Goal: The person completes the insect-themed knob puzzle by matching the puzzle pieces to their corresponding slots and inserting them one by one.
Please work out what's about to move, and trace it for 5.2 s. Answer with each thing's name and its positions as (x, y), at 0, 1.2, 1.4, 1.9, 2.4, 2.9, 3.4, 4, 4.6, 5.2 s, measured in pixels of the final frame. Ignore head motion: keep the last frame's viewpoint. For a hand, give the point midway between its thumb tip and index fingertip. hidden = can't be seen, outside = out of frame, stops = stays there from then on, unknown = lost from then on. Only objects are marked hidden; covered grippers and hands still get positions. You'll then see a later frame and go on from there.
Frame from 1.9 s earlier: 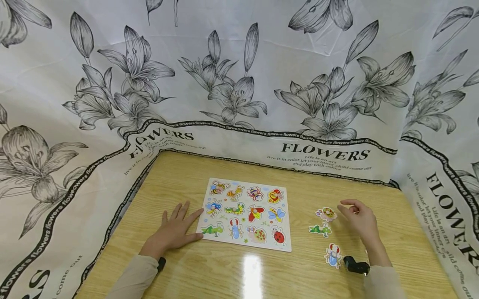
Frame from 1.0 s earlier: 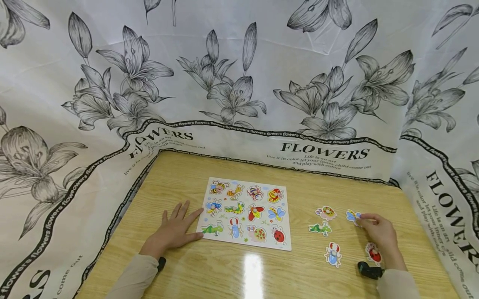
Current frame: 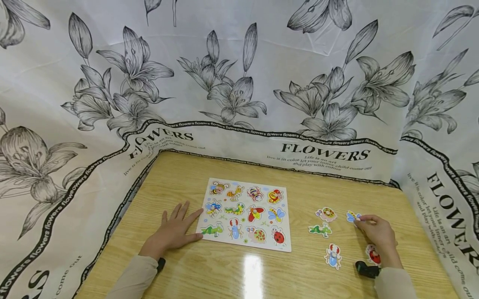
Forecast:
blue dragonfly puzzle piece: (354, 218) (334, 213) (326, 212) (311, 210) (292, 209) (276, 212) stops
right hand: (364, 219) (344, 214) (336, 213) (320, 210) (302, 209) (290, 211) (285, 213) (285, 214) (285, 213) (300, 211)

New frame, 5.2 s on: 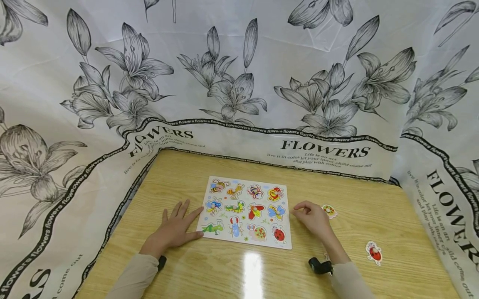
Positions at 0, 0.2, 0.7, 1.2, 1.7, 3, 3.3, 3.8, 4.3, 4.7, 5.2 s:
green grasshopper puzzle piece: (321, 227) (321, 227) (321, 227) (318, 227) (319, 226) (305, 220) (290, 217) (263, 212) (236, 215) (218, 221) (211, 225)
right hand: (300, 209) (308, 210) (326, 217) (326, 224) (326, 225) (313, 218) (299, 216) (272, 212) (246, 214) (230, 219) (221, 223)

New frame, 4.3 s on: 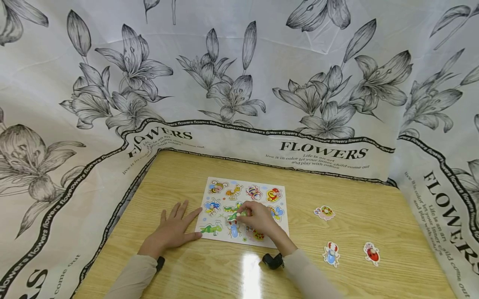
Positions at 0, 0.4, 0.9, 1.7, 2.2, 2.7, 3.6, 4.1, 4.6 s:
green grasshopper puzzle piece: (235, 216) (217, 222) (210, 226) stops
right hand: (244, 214) (229, 220) (220, 224) (217, 227) (218, 228) (219, 227) (257, 217) (297, 221) (331, 234)

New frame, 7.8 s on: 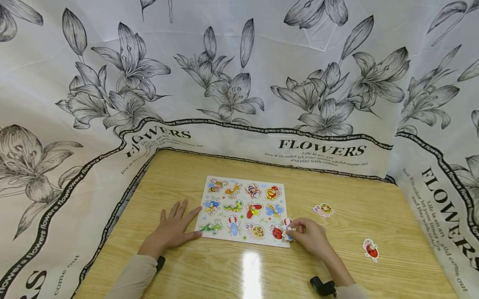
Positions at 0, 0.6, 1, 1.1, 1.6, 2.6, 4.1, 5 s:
blue stag beetle puzzle piece: (288, 230) (262, 224) (250, 222) (246, 223) (234, 225) stops
right hand: (295, 228) (269, 223) (256, 221) (253, 222) (242, 224) (240, 225) (252, 215) (311, 199)

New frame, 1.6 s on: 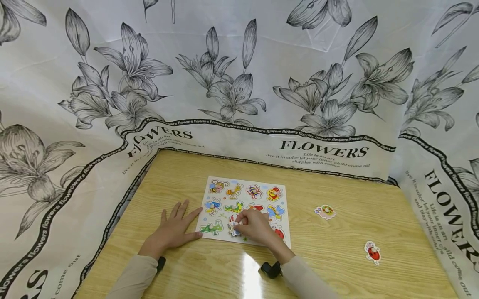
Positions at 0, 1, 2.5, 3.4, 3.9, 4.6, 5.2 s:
right hand: (243, 225) (241, 226) (253, 216) (313, 200) (334, 203) (331, 208) (331, 208)

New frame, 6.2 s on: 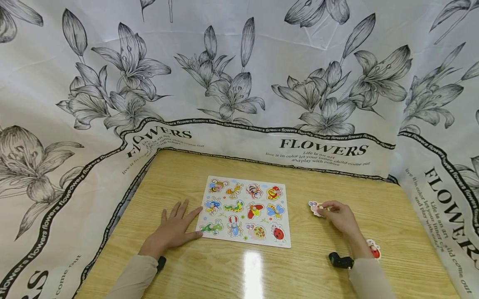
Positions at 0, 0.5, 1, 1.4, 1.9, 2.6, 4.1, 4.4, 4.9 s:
pink and yellow snail puzzle piece: (317, 208) (303, 211) (284, 217) (270, 223) (256, 229) stops
right hand: (325, 207) (311, 210) (293, 216) (279, 222) (266, 227) (263, 231) (269, 225) (283, 221) (314, 217)

